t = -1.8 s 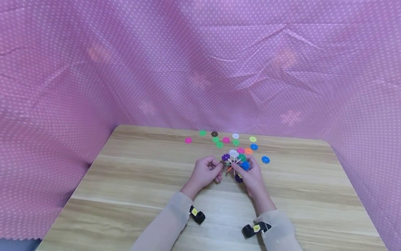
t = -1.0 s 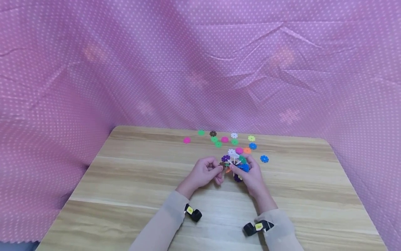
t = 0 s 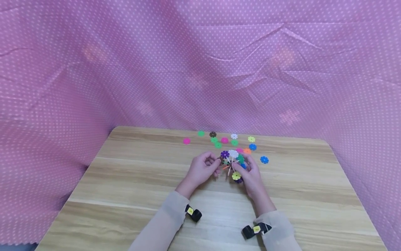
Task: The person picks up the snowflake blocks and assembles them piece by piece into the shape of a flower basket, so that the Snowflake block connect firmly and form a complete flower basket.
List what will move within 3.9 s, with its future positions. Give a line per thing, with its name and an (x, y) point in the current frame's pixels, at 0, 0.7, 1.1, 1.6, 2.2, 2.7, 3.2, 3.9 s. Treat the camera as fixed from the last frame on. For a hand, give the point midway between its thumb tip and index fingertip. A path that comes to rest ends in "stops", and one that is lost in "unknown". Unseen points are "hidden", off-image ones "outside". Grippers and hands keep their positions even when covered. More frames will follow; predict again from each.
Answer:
multicolored snowflake block assembly: (232, 165) (238, 163) (238, 166) (238, 165) (238, 164) (238, 166) (236, 168) (256, 158)
brown snowflake block: (222, 158) (229, 153) (230, 156) (231, 153) (230, 153) (228, 156) (227, 158) (253, 146)
pink snowflake block: (187, 141) (189, 145) (186, 152) (205, 153) (223, 159) (225, 162) (225, 162) (246, 151)
left hand: (217, 162) (188, 146) (187, 153) (207, 155) (220, 159) (221, 161) (222, 162) (233, 173)
right hand: (232, 158) (233, 158) (233, 159) (233, 157) (232, 158) (232, 160) (232, 161) (252, 153)

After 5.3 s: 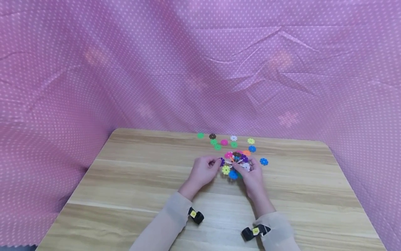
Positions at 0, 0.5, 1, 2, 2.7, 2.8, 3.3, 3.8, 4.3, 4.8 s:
multicolored snowflake block assembly: (236, 165) (236, 166) (236, 167) (230, 154) (232, 164) stops
brown snowflake block: (236, 155) (235, 156) (236, 157) (231, 153) (227, 173) (227, 174) hidden hidden hidden hidden
pink snowflake block: (229, 155) (228, 156) (228, 157) (221, 152) (221, 169) (221, 169) (223, 171) stops
light green snowflake block: (200, 135) (200, 135) (200, 135) (200, 135) (200, 135) (200, 135) (200, 135) (200, 135) (203, 144) (206, 157)
left hand: (219, 162) (220, 164) (221, 165) (216, 154) (219, 157) (219, 158) (213, 151) (198, 135) (200, 145) (203, 154)

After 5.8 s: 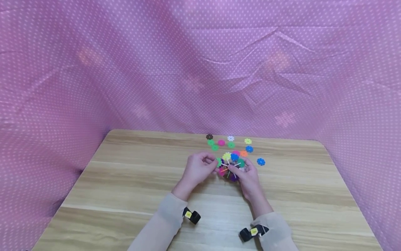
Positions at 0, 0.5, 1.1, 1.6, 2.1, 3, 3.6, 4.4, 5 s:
pink snowflake block: (222, 172) (222, 171) (223, 175) (226, 171) (227, 168) (227, 161) (225, 162) hidden hidden
light green snowflake block: (219, 162) (219, 163) (222, 164) (224, 163) (226, 158) (230, 152) (229, 153) (228, 154) (228, 157)
light green snowflake block: (211, 142) (211, 142) (211, 142) (211, 142) (211, 142) (208, 150) (214, 154) (223, 161) (224, 164)
light green snowflake block: (215, 147) (215, 147) (215, 147) (215, 147) (215, 147) (213, 158) (209, 160) stops
left hand: (215, 162) (215, 163) (218, 165) (222, 165) (214, 155) (211, 158) (208, 166) (219, 162) (220, 166)

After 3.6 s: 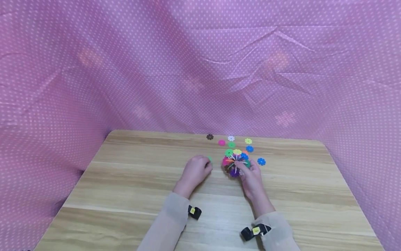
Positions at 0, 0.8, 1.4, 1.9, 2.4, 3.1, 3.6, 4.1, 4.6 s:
light green snowflake block: (214, 154) (223, 160) (224, 164) (224, 160) (225, 156) (226, 155) stops
light green snowflake block: (210, 160) (210, 160) (210, 160) (210, 160) (210, 160) (209, 162) (208, 164) (214, 161) (221, 160)
left hand: (208, 166) (219, 162) (220, 166) (219, 163) (202, 155) (207, 161) (206, 164) (210, 156) (216, 159)

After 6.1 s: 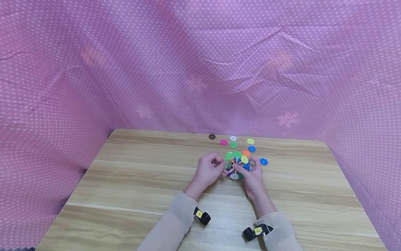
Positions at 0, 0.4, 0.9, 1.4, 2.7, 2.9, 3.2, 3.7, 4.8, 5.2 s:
light green snowflake block: (237, 155) (237, 155) (238, 155) (241, 155) (245, 156) stops
light green snowflake block: (230, 155) (229, 155) (230, 156) (233, 154) (237, 152) stops
light green snowflake block: (226, 161) (226, 161) (226, 161) (227, 158) (229, 155) stops
brown snowflake block: (212, 137) (212, 137) (212, 137) (212, 137) (211, 160) (216, 159) (222, 159) (226, 162) stops
left hand: (223, 163) (222, 162) (221, 159) (207, 140) (210, 160) (212, 158) (218, 158) (220, 163) stops

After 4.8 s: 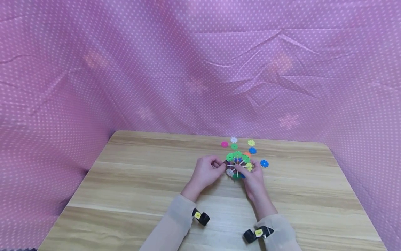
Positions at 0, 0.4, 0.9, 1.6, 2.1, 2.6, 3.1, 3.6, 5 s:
multicolored snowflake block assembly: (239, 165) (238, 165) (239, 167) (238, 166) (248, 162) (249, 162) (244, 163) (243, 162) (240, 165)
light green snowflake block: (246, 159) (246, 159) (246, 160) (247, 160) (260, 160) (261, 160) (256, 163) (254, 164) (251, 167)
light green snowflake block: (238, 154) (237, 154) (238, 155) (240, 154) (254, 153) (256, 153) (253, 156) (251, 156) (248, 158)
light green snowflake block: (230, 157) (229, 157) (230, 158) (232, 155) (247, 151) (248, 150) (245, 151) (244, 151) (241, 154)
brown snowflake block: (226, 164) (226, 164) (227, 165) (227, 161) (239, 155) (241, 153) (237, 154) (236, 153) (232, 156)
white snowflake block: hidden hidden hidden hidden (231, 157) (229, 161) (219, 160) (226, 160) (228, 164)
left hand: (222, 166) (220, 166) (223, 167) (222, 159) (225, 155) (228, 161) (216, 158) (223, 158) (225, 164)
right hand: (239, 163) (239, 162) (238, 163) (240, 158) (247, 158) (248, 157) (245, 159) (242, 158) (238, 160)

